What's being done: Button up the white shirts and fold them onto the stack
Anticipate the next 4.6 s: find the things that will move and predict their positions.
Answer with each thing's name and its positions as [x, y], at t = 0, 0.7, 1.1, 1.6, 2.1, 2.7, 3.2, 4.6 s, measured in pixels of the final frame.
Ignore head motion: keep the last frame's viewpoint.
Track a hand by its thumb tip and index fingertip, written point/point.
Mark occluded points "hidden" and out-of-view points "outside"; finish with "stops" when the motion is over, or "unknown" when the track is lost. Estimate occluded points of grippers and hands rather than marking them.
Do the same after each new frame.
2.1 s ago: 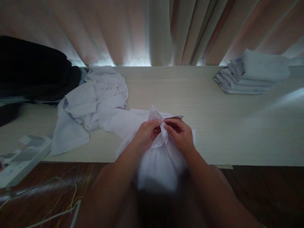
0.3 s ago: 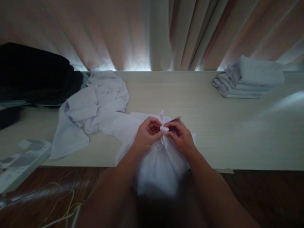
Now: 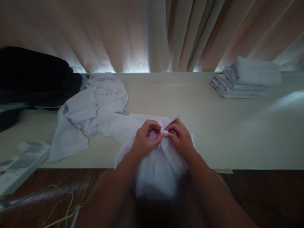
left hand: [164, 135]/[161, 130] [164, 132]/[161, 128] [166, 132]/[163, 131] [164, 130]/[163, 131] [166, 133]/[164, 133] [167, 136]/[162, 133] [165, 137]/[160, 133] [170, 140]/[164, 137]
right hand: [164, 133]/[166, 132] [164, 133]/[165, 129] [166, 130]/[167, 128] [164, 131]/[167, 133] [166, 134]/[165, 132] [167, 137]/[164, 136] [165, 135]/[165, 130] [168, 138]/[166, 133]

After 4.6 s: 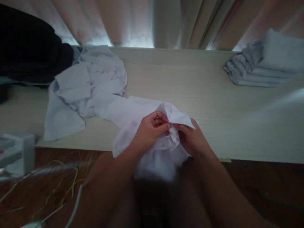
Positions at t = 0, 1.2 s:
left hand: [173, 126]/[167, 122] [168, 122]/[162, 120]

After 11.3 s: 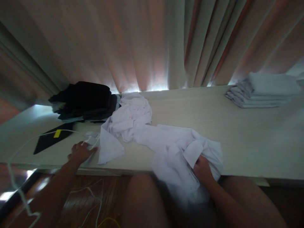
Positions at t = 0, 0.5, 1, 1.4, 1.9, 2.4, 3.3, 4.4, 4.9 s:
white button-up shirt: [181, 161] [182, 164] [184, 161] [186, 158] stops

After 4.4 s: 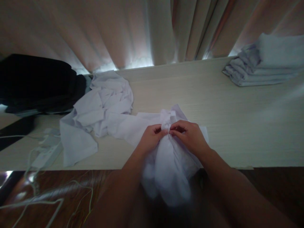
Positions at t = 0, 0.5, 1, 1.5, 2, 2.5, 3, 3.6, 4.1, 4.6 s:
right hand: [171, 131]/[170, 131] [170, 129]/[168, 128] [171, 130]/[170, 128] [172, 130]/[172, 129] [173, 130]/[173, 130] [173, 131]/[174, 134] [174, 131]/[177, 135] [172, 130]/[176, 136] [174, 129]/[179, 136] [175, 126]/[179, 133]

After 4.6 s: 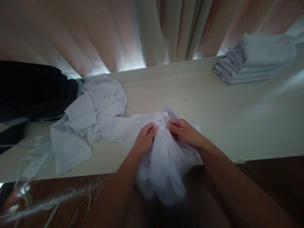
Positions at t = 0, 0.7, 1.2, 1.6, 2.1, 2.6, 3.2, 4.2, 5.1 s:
right hand: [167, 126]/[171, 132] [173, 115]/[176, 122] [178, 107]/[180, 112] [177, 138]/[180, 141] [177, 126]/[183, 134] [180, 121]/[184, 128] [171, 127]/[173, 133] [169, 134]/[166, 132] [166, 131]/[164, 132]

